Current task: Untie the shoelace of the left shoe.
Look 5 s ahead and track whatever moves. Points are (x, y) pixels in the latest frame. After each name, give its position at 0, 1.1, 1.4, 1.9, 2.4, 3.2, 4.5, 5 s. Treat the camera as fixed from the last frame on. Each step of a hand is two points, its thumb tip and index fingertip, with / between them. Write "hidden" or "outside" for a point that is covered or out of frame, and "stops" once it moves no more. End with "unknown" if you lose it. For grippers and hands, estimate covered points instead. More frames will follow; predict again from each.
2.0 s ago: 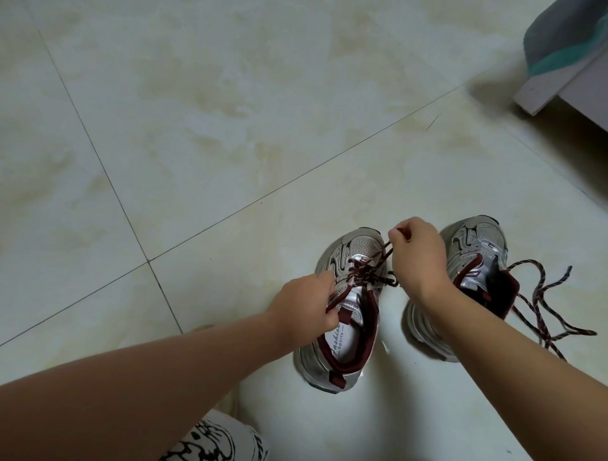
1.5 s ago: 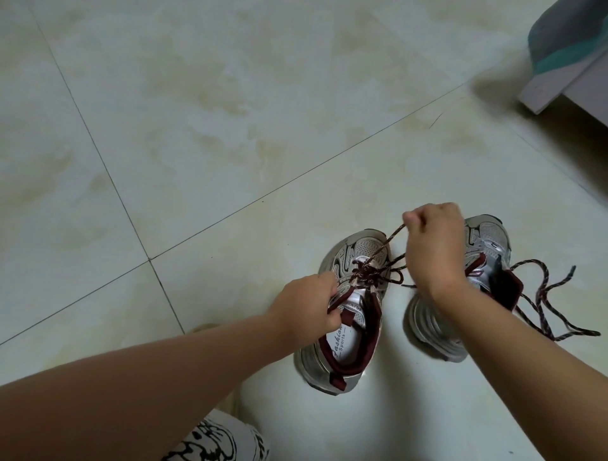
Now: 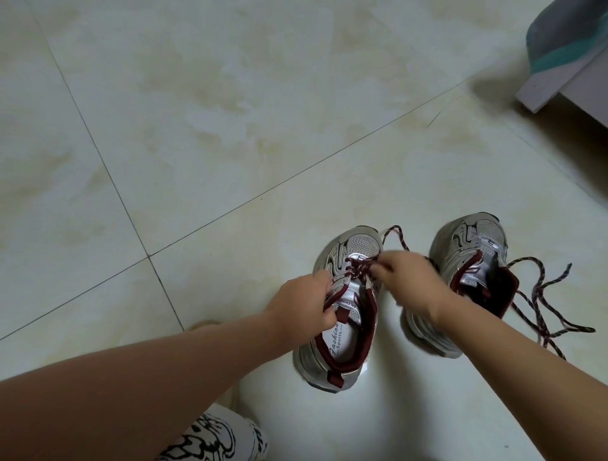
maroon speckled shoelace: (367, 265) (371, 256) (377, 256) (378, 254) (374, 251) (370, 253) (367, 257) (367, 252)
right hand: (371, 265)/(379, 279) (381, 242)/(394, 269) (420, 222)/(418, 245) (418, 231)/(416, 244) (359, 264)/(349, 259) (361, 267)/(349, 263) (397, 210)/(391, 210) (400, 192)/(396, 208)

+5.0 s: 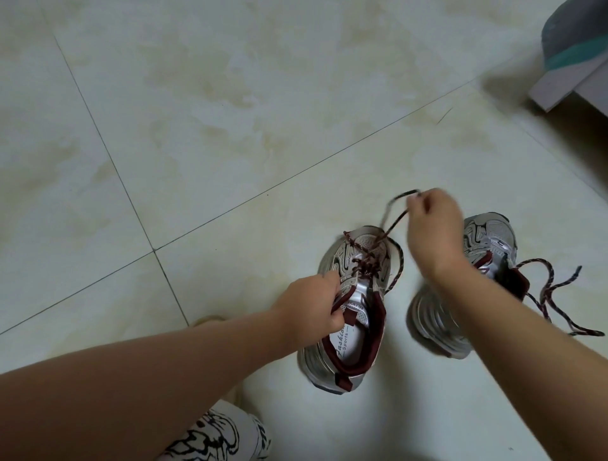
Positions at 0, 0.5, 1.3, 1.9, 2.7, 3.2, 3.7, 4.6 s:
silver sneaker with maroon lining: (350, 309) (348, 311) (350, 311) (345, 321) stops
maroon speckled shoelace: (375, 251) (360, 246) (372, 255) (366, 258) (362, 263) (365, 263) (371, 265) (377, 261)
left hand: (340, 306)/(335, 292) (340, 307)/(334, 294) (343, 297)/(341, 284) (333, 306)/(333, 293) (330, 307)/(329, 295) stops
right hand: (411, 190)/(406, 207) (358, 250)/(360, 259) (378, 271)/(376, 273) (367, 271)/(385, 289) (361, 293)/(373, 295) (365, 278)/(372, 296) (405, 236)/(405, 256) (432, 219)/(429, 243)

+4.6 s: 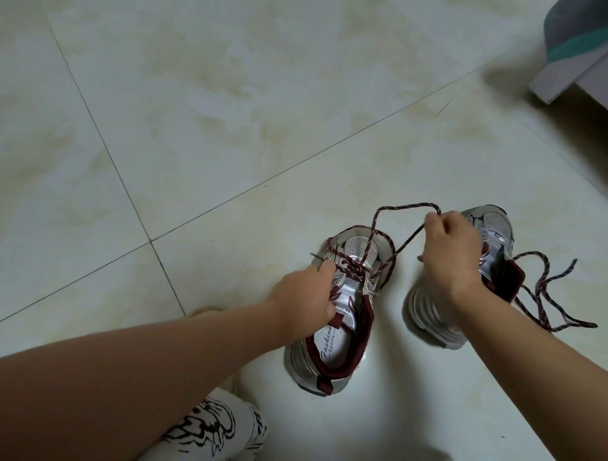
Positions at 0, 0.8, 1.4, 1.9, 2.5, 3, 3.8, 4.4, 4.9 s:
maroon speckled shoelace: (375, 251) (363, 242) (364, 237) (365, 237) (353, 236) (355, 234) (358, 230) (378, 222) (372, 251)
right hand: (431, 210)/(427, 233) (356, 259)/(354, 257) (358, 268)/(347, 251) (348, 260)/(341, 268) (344, 259)/(340, 252) (341, 254)/(330, 237) (332, 262)/(330, 249) (347, 257)/(345, 247) (389, 239)/(389, 238)

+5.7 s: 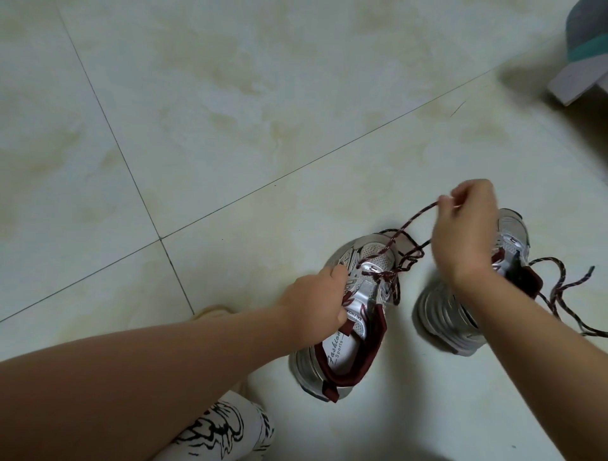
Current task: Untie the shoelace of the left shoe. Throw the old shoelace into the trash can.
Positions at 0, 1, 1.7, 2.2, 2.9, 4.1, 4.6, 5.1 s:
silver sneaker with maroon lining: (350, 317) (349, 319) (348, 318) (343, 316) (341, 310) (342, 310) (340, 276) (339, 280)
maroon speckled shoelace: (401, 249) (388, 222) (393, 246) (403, 250) (384, 261) (468, 238) (471, 248) (507, 247)
left hand: (337, 302)/(336, 287) (338, 302)/(337, 285) (342, 302)/(335, 288) (338, 292)/(335, 285) (340, 289)/(334, 281) (340, 287)/(333, 280) (376, 254)/(373, 213) (536, 201)/(556, 223)
right hand: (444, 190)/(448, 191) (357, 253)/(366, 245) (377, 280)/(386, 276) (404, 265)/(411, 280) (390, 264)/(394, 266) (467, 223)/(471, 232) (465, 228)/(466, 227) (556, 196)/(489, 221)

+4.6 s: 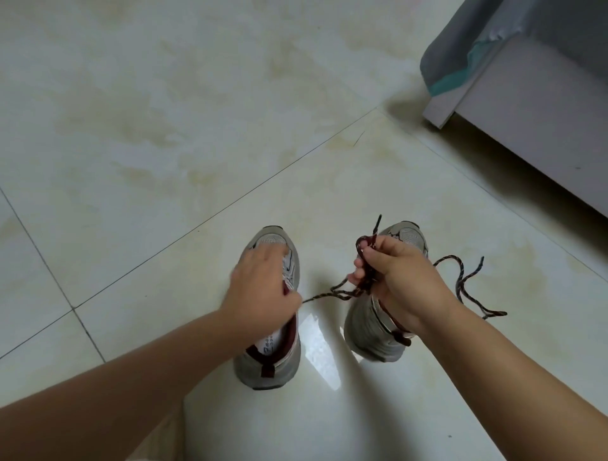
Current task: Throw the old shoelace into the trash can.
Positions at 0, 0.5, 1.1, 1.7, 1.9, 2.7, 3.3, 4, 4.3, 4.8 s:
maroon speckled shoelace: (364, 266) (374, 265) (389, 235) (383, 260) (377, 239) (370, 261) (340, 266) (348, 251) (449, 143) hidden
maroon speckled shoelace: (465, 285) (465, 285) (465, 285) (465, 285) (465, 285) (465, 285) (457, 288) (459, 279) (486, 220) hidden
left hand: (292, 284)/(285, 246) (392, 223)/(405, 239) (404, 244)/(398, 251) (407, 246)/(407, 260) (387, 210)/(392, 231) (411, 279)/(401, 286) (361, 244)/(359, 263) (367, 220)/(372, 237) (460, 132)/(500, 132) unknown
right hand: (358, 249)/(355, 249) (395, 220)/(361, 244) (403, 224)/(394, 230) (394, 225)/(386, 211) (375, 247)/(368, 228) (377, 256)/(382, 258) (438, 310)/(461, 289) (463, 267)/(464, 271) (475, 169)/(481, 178) unknown

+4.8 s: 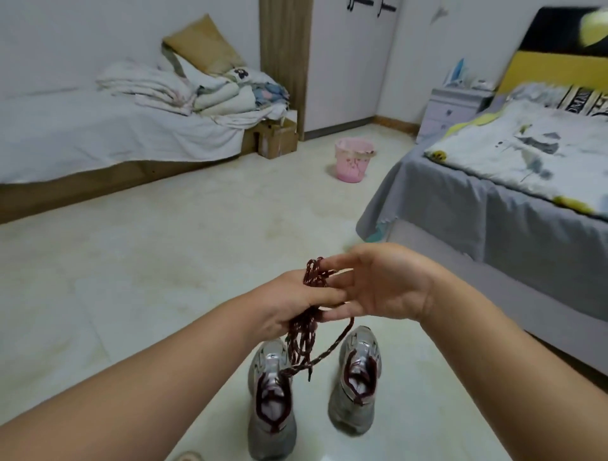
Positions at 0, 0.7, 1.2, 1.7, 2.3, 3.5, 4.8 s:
maroon speckled shoelace: (306, 309) (278, 278) (312, 339) (269, 355) (270, 302) outside outside
maroon speckled shoelace: (306, 331) (307, 320) (333, 360) (293, 436) (269, 292) outside outside
left hand: (351, 293)/(349, 288) (294, 266)/(295, 271) (356, 328)/(352, 340) (292, 298)/(296, 325) (296, 293)/(296, 302) outside outside
right hand: (327, 269)/(309, 275) (295, 330)/(301, 336) (323, 313)/(329, 315) (297, 350)/(292, 359) (269, 310)/(266, 296) (224, 148)/(226, 172) outside

